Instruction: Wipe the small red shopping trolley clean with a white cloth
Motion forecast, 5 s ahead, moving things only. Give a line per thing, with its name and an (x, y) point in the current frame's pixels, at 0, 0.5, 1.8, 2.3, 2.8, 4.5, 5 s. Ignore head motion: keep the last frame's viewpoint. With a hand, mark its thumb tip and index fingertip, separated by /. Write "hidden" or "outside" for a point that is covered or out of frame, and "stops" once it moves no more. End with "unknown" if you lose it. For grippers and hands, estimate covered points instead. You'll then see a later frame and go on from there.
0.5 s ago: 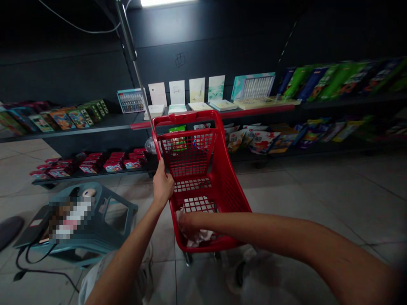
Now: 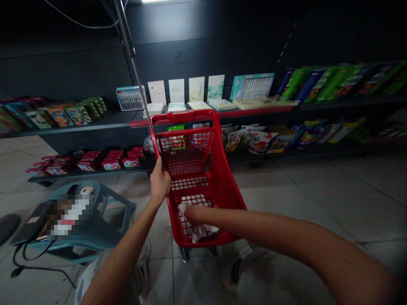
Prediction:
small red shopping trolley: (194, 184) (195, 183) (187, 183) (185, 182) (186, 174) (190, 165) (193, 164)
white cloth: hidden (201, 229) (201, 219) (207, 161) (186, 199) (208, 182) (205, 185)
left hand: (167, 172)/(162, 154) (166, 172)/(163, 154) (160, 161)/(159, 154) (225, 231)/(215, 208) (201, 215)/(196, 215) (184, 191)/(180, 199) (181, 190)/(177, 197)

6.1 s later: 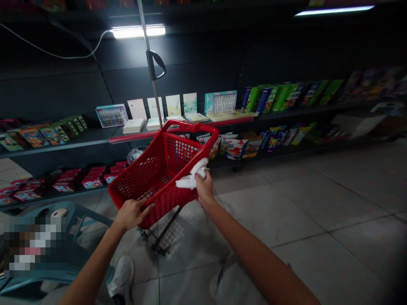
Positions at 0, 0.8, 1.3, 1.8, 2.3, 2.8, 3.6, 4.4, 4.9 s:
white cloth: (193, 175) (192, 186) (191, 192) (227, 145) (210, 153) (194, 159) (203, 129) (200, 179) (196, 166)
left hand: (152, 205)/(146, 212) (156, 198)/(152, 202) (151, 198)/(147, 204) (146, 201)/(143, 208) (152, 194)/(154, 190) (168, 193)/(162, 188) (149, 199)/(149, 192) (170, 204)/(162, 187) (144, 191)/(149, 192)

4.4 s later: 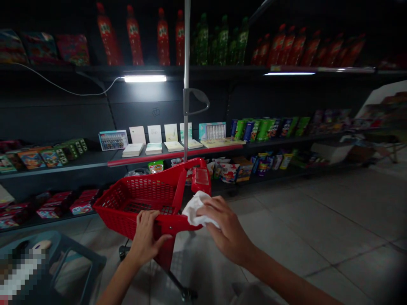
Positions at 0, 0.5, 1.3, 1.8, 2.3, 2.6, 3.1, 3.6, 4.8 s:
small red shopping trolley: (156, 205) (155, 205) (153, 212) (149, 213) (145, 216) (140, 216) (133, 215) (144, 209) (151, 203)
white cloth: (198, 208) (194, 195) (186, 141) (189, 157) (185, 178) (176, 191) (149, 207) (158, 200) (135, 213)
left hand: (169, 234)/(161, 215) (143, 219)/(148, 220) (118, 218)/(128, 217) (142, 245)/(147, 225) (123, 240)/(125, 234) (101, 233)/(105, 223) (124, 244)/(126, 224) (129, 232)/(119, 229) (123, 214)/(116, 220)
right hand: (207, 223)/(196, 222) (205, 204)/(196, 201) (193, 133)/(194, 131) (196, 147)/(194, 147) (192, 169)/(191, 160) (184, 186)/(184, 173) (159, 211)/(157, 199) (166, 207)/(162, 202) (141, 234)/(132, 225)

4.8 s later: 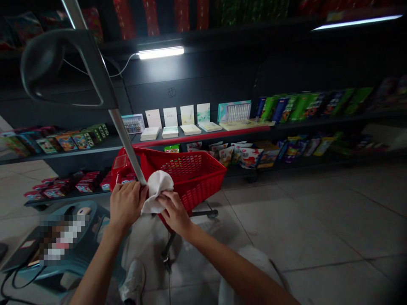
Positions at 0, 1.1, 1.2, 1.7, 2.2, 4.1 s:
white cloth: (158, 189) (227, 172) (225, 173) (198, 194) (177, 201) hidden
left hand: (147, 188)/(141, 194) (152, 185)/(146, 184) (152, 185)/(146, 184) (153, 185)/(146, 184) (151, 184)/(147, 184) (138, 182)/(135, 176)
right hand: (164, 207)/(156, 199) (217, 180)/(221, 174) (217, 181)/(221, 175) (187, 194)/(189, 194) (169, 205)/(170, 201) unknown

